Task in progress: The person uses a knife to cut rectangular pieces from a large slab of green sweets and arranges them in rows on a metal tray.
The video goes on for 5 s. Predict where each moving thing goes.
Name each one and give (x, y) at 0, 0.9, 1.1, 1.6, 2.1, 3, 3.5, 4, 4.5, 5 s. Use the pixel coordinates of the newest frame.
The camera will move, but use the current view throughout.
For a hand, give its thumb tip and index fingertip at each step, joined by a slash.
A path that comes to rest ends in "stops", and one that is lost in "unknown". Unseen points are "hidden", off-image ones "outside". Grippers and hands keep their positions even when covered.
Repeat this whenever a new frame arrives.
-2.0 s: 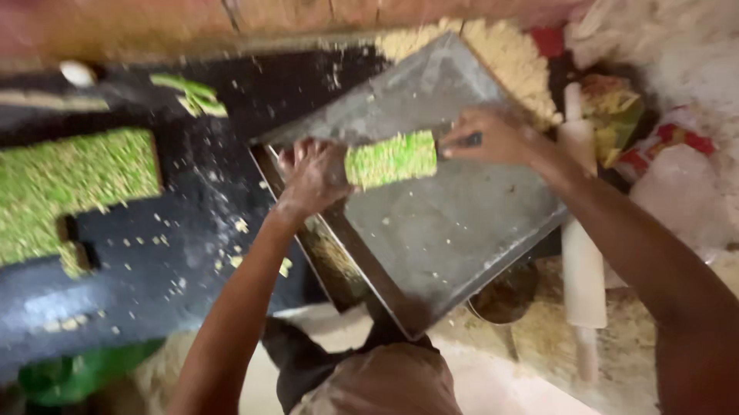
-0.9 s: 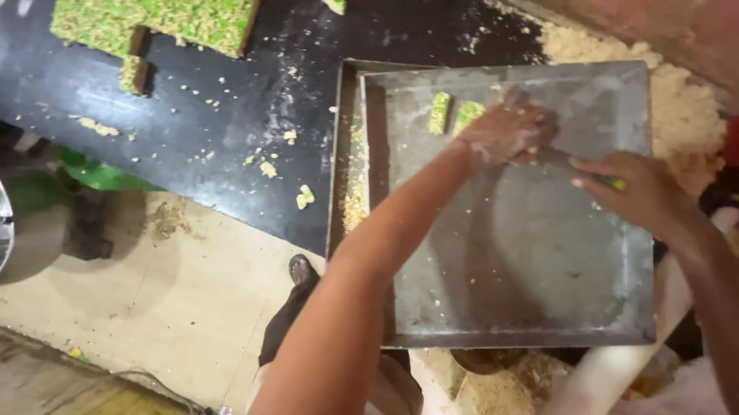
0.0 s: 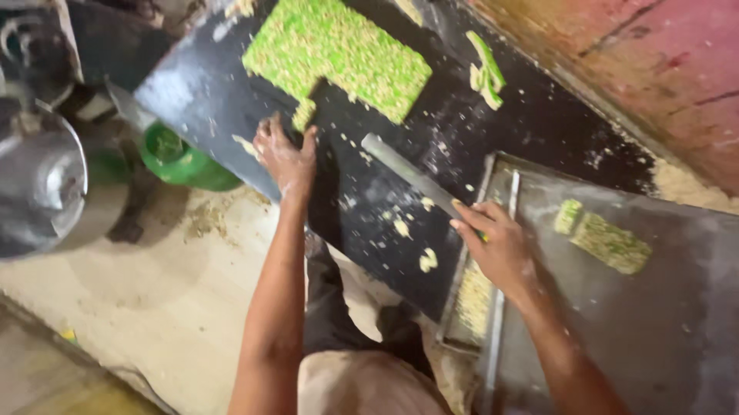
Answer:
long knife with yellow-banded handle: (425, 187) (372, 128) (362, 123) (315, 104) (531, 247) (707, 352) outside (487, 147) (468, 122) (437, 112)
green nut-topped sweet strip: (281, 67) (281, 67) (281, 67) (280, 80) (460, 210) (583, 276) (626, 292) (635, 291) stops
small green sweet piece: (304, 114) (295, 85) (295, 85) hidden hidden hidden hidden hidden hidden hidden
left hand: (310, 129)/(279, 119) (251, 65)/(208, 43) (219, 26)/(209, 12) (219, 28)/(224, 25) (406, 141)/(414, 123) (668, 351)/(705, 331) (663, 350)/(682, 321) (360, 173)/(347, 149) (356, 170)/(336, 145) (352, 166)/(333, 140)
right hand: (459, 228)/(458, 208) (398, 151)/(397, 135) (386, 144)/(386, 130) (316, 115)/(318, 100) (530, 265)/(532, 243) (735, 387)/(724, 361) outside (518, 177)/(512, 160) (493, 148)/(488, 130) (439, 121)/(442, 103)

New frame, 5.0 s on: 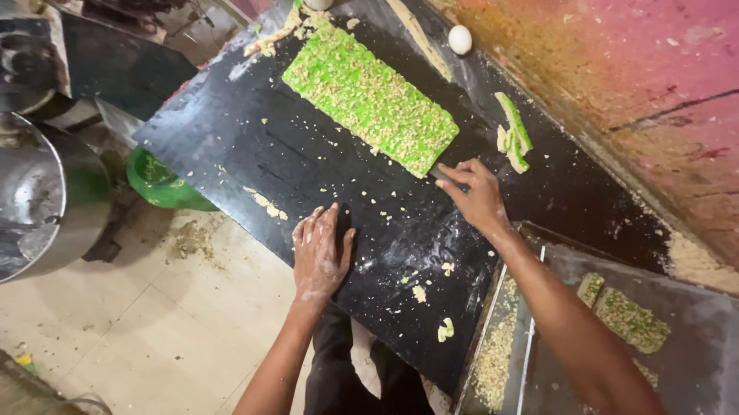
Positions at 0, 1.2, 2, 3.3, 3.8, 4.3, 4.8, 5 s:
long knife with yellow-banded handle: (436, 173) (523, 275) (635, 414) outside outside (444, 171) (451, 173) (420, 160)
green nut-topped sweet strip: (398, 142) (460, 235) (568, 345) (605, 408) outside hidden hidden hidden
green nut-topped sweet strip: (323, 90) (323, 90) (323, 90) (323, 90) (323, 90) (323, 90) (323, 90) (361, 119)
small green sweet piece: hidden (482, 158) (482, 158) (482, 158) (482, 158) (482, 158) (482, 158) (490, 174)
left hand: (351, 229)/(333, 202) (368, 211)/(409, 193) (524, 365)/(517, 338) outside outside (326, 166)/(317, 145) (327, 81)/(326, 70) (322, 69)/(319, 53)
right hand: (439, 182)/(441, 164) (528, 300)/(532, 277) outside outside outside (472, 213)/(470, 195) (474, 205)/(469, 188) (427, 181)/(424, 166)

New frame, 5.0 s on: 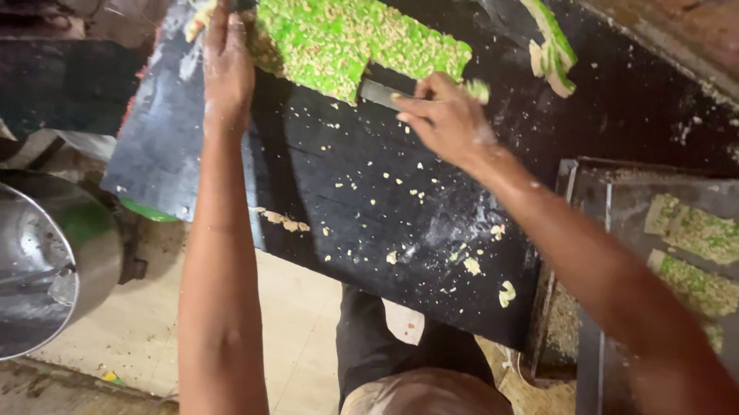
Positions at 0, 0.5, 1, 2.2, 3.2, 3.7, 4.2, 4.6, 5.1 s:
long knife with yellow-banded handle: (387, 97) (352, 111) hidden (387, 180) stops
green nut-topped sweet strip: (704, 234) (704, 234) (704, 234) (704, 234) (704, 234) (702, 225) (673, 206) (673, 204) (690, 203)
green nut-topped sweet strip: (309, 63) (299, 64) (319, 140) (707, 405) (689, 384) (694, 407) stops
small green sweet piece: (662, 214) (662, 214) (662, 214) (662, 214) (662, 214) (662, 214) (645, 208) (626, 206) (603, 203)
small green sweet piece: (473, 91) (439, 97) stops
left hand: (231, 17)/outside (233, 20)/outside (294, 179)/(273, 80) outside/(665, 358) (643, 410)/(648, 341) (622, 223)/(668, 173) (624, 226)/(670, 154) (613, 220)/(677, 149) (635, 232)/(678, 147)
right hand: (401, 121)/(394, 104) (357, 127)/(353, 107) (358, 188)/(383, 142) outside/(713, 374) outside/(725, 340) (684, 249)/(731, 193) (666, 236)/(672, 182) (664, 234)/(681, 177) (674, 230)/(683, 181)

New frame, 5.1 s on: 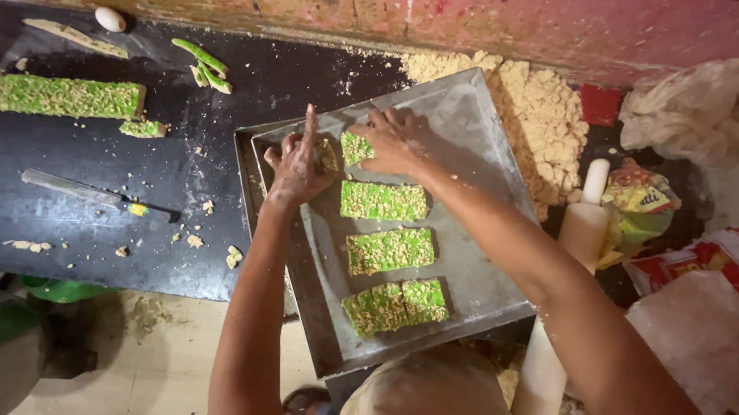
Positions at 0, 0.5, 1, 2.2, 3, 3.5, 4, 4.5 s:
green nut-topped sweet strip: (360, 146) (363, 149) (382, 147) (426, 130) hidden hidden hidden hidden
small green sweet piece: (300, 167) (289, 169) (289, 169) (289, 169) (289, 169) (289, 169) (282, 159) hidden
left hand: (338, 182)/(310, 108) (363, 181)/(335, 101) (381, 176)/(354, 98) (422, 159)/(402, 80) (434, 147)/(426, 67) (439, 150)/(426, 66) (291, 186)/(258, 100) (292, 176)/(268, 98)
right hand: (361, 170)/(348, 131) (368, 174)/(362, 125) (389, 170)/(385, 123) (428, 156)/(422, 96) (458, 147)/(453, 79) (486, 131)/(452, 74) (351, 165)/(343, 138) (304, 164)/(281, 108)

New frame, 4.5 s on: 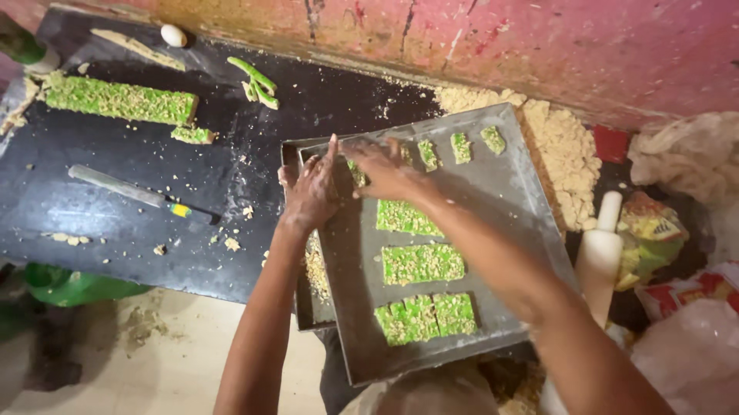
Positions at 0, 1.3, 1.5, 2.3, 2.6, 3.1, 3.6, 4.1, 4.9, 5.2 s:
green nut-topped sweet strip: (408, 218) (401, 217) (438, 231) (459, 211) (471, 210) (492, 206) hidden hidden hidden hidden
green nut-topped sweet strip: (423, 263) (423, 263) (423, 263) (423, 263) (423, 263) (423, 263) (429, 279) (399, 277) (403, 279) (433, 282)
left hand: (343, 206)/(333, 135) (372, 241)/(359, 182) (414, 256)/(392, 185) (453, 245)/(437, 168) (466, 232)/(451, 164) (493, 227)/(483, 159) (389, 302)/(388, 228) (393, 309)/(371, 242) (393, 303)/(371, 234) (408, 309)/(377, 231)
right hand: (357, 196)/(342, 144) (404, 244)/(389, 183) (434, 245)/(429, 191) (462, 234)/(458, 186) (484, 229)/(473, 179) (507, 224)/(494, 172) (449, 300)/(441, 256) (393, 304)/(384, 248) (400, 304)/(386, 239) (436, 307)/(431, 239)

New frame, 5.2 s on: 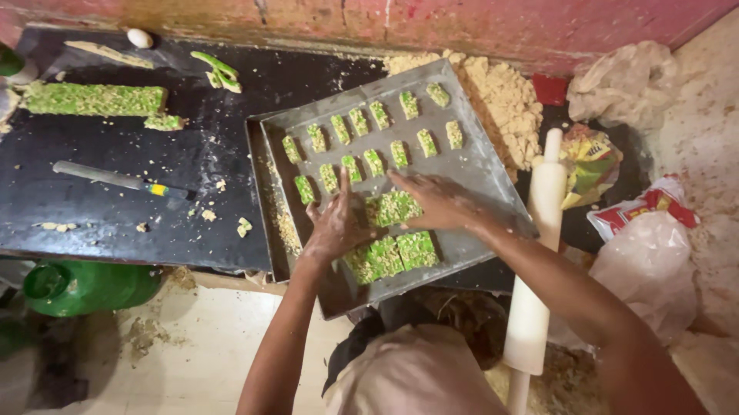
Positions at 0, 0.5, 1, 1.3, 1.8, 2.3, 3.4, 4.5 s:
green nut-topped sweet strip: (395, 209) (413, 208) (414, 210) (420, 203) (446, 192) hidden hidden hidden
left hand: (378, 241)/(338, 172) (397, 233)/(382, 174) (423, 232)/(385, 169) (416, 230)/(386, 165) (442, 216)/(419, 152) (471, 213)/(444, 149) (383, 207)/(381, 156) (382, 178)/(386, 134)
right hand: (400, 229)/(386, 168) (418, 224)/(399, 174) (422, 226)/(408, 168) (429, 225)/(416, 170) (454, 211)/(442, 158) (474, 205)/(458, 151) (409, 228)/(387, 179) (428, 203)/(451, 164)

